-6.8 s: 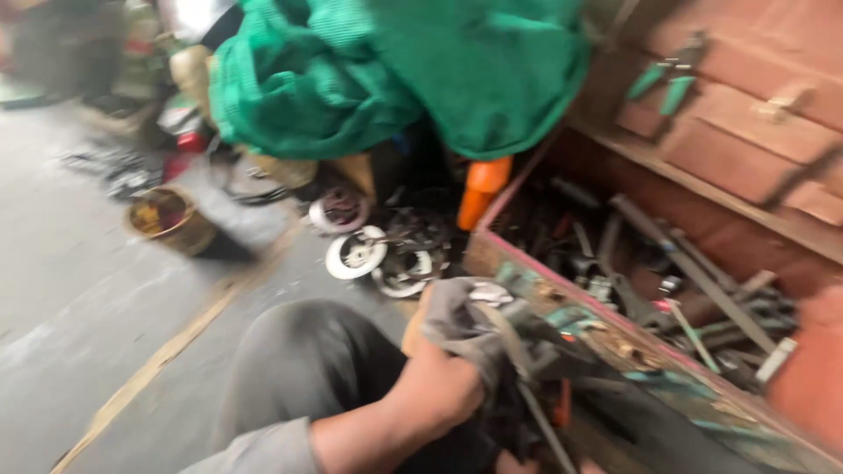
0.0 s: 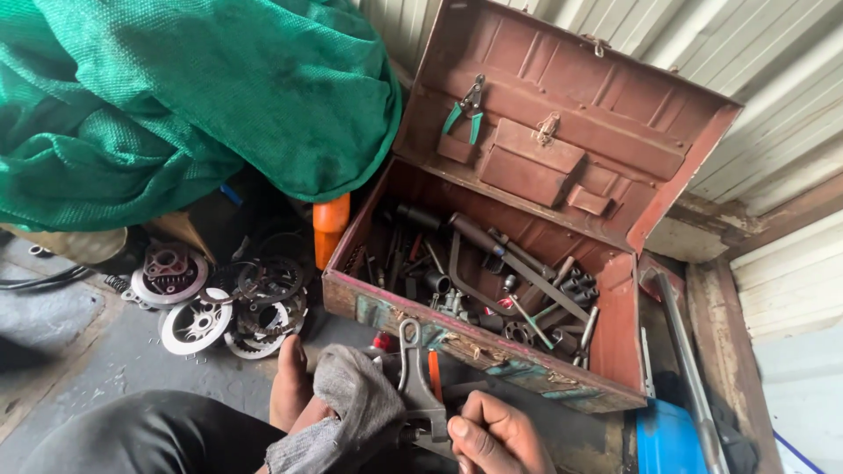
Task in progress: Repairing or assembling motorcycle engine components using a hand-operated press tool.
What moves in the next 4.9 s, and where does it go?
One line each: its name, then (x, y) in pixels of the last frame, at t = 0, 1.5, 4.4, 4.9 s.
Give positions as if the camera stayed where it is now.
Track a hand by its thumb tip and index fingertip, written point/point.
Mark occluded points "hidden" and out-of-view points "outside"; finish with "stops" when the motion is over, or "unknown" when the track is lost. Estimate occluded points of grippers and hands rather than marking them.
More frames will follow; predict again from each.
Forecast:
metal chain breaker press tool: (421, 411) (413, 412) (437, 388) (426, 398)
grey cloth rag: (345, 406) (333, 405) hidden (331, 420)
left hand: (298, 431)/(339, 442) (293, 340)/(350, 348) unknown
right hand: (457, 424)/(471, 446) (443, 423)/(453, 437) (441, 418)/(434, 386) (434, 426)/(429, 394)

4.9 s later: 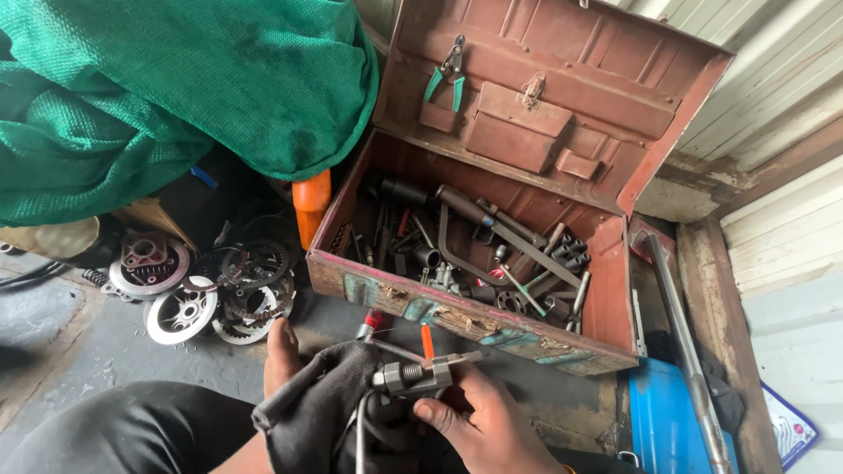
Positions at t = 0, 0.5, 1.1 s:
metal chain breaker press tool: (415, 377) (425, 367) (408, 396)
grey cloth rag: (320, 406) (343, 398) (330, 412)
right hand: (424, 404)/(419, 373) (427, 400)/(422, 365) (411, 416)/(409, 382)

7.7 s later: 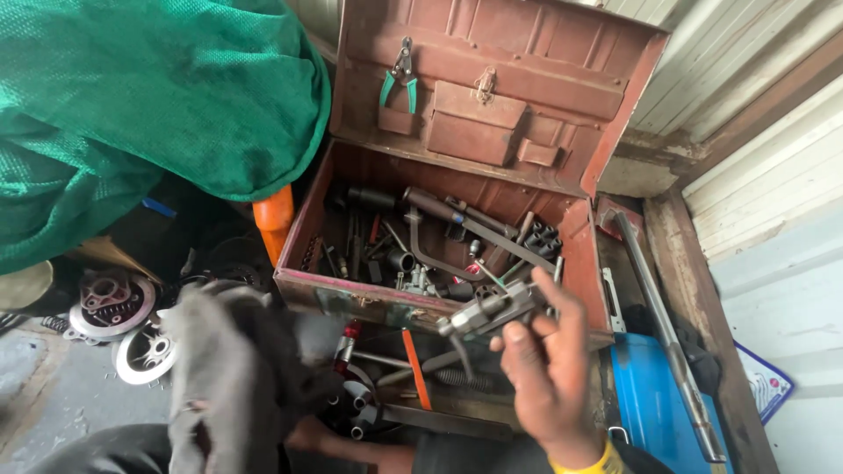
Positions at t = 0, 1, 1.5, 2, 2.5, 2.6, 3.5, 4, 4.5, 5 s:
metal chain breaker press tool: (494, 312) (430, 344) (478, 309) (436, 353) (422, 357) (418, 355) (417, 368) (408, 371) (413, 366) (415, 367)
right hand: (512, 334)/(533, 278) (443, 357)/(456, 309) (491, 331)/(513, 283) (460, 366)/(478, 313) (444, 366)/(459, 317) (439, 367)/(452, 317) (440, 378)/(450, 322) (432, 376)/(441, 325) (437, 375)/(446, 324) (440, 377)/(447, 324)

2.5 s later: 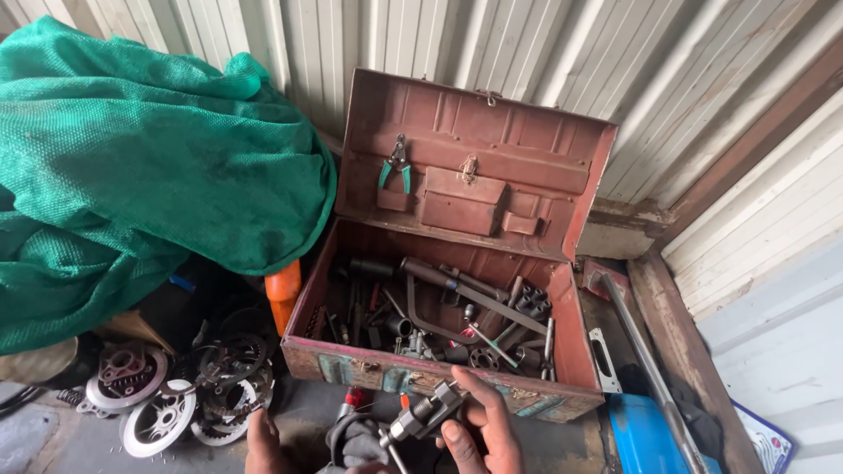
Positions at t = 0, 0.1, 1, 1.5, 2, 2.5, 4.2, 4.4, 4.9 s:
metal chain breaker press tool: (428, 412) (424, 411) (423, 424) (415, 426) (419, 422) (421, 422) (427, 420) stops
left hand: (363, 442)/(323, 411) (356, 442)/(295, 411) (261, 420)/(367, 441) (279, 448)/(348, 428) (298, 443)/(339, 430) (253, 427)/(368, 432) (306, 460)/(324, 418) (268, 405)/(352, 398) outside/(360, 432)
right hand: (449, 421)/(462, 372) (444, 422)/(455, 372) (445, 433)/(453, 377) (438, 432)/(445, 380) (442, 430)/(449, 379) (445, 432)/(450, 379) (452, 429)/(453, 380) stops

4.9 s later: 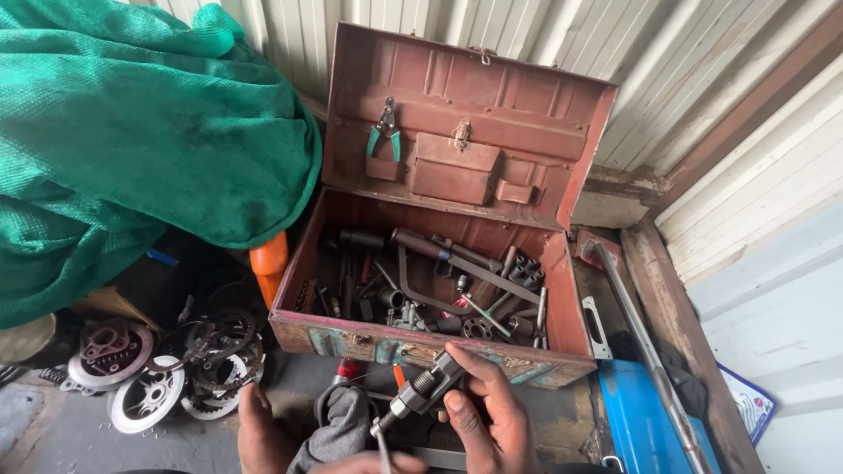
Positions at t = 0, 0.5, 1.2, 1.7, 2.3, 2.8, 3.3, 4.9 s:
metal chain breaker press tool: (427, 386) (428, 380) (426, 380) (434, 374) (428, 383) (429, 376) (412, 429) (335, 416)
left hand: (334, 455)/(356, 404) (320, 439)/(395, 445) (290, 429)/(366, 395) (242, 413)/(402, 419) (334, 465)/(384, 444) (340, 457)/(376, 431) (361, 467)/(357, 405) (313, 430)/(310, 412)
right hand: (453, 394)/(454, 348) (455, 392)/(456, 345) (453, 391)/(454, 346) (460, 389)/(463, 342) (453, 393)/(452, 349) (455, 387)/(455, 342) (439, 412)/(421, 377) unknown

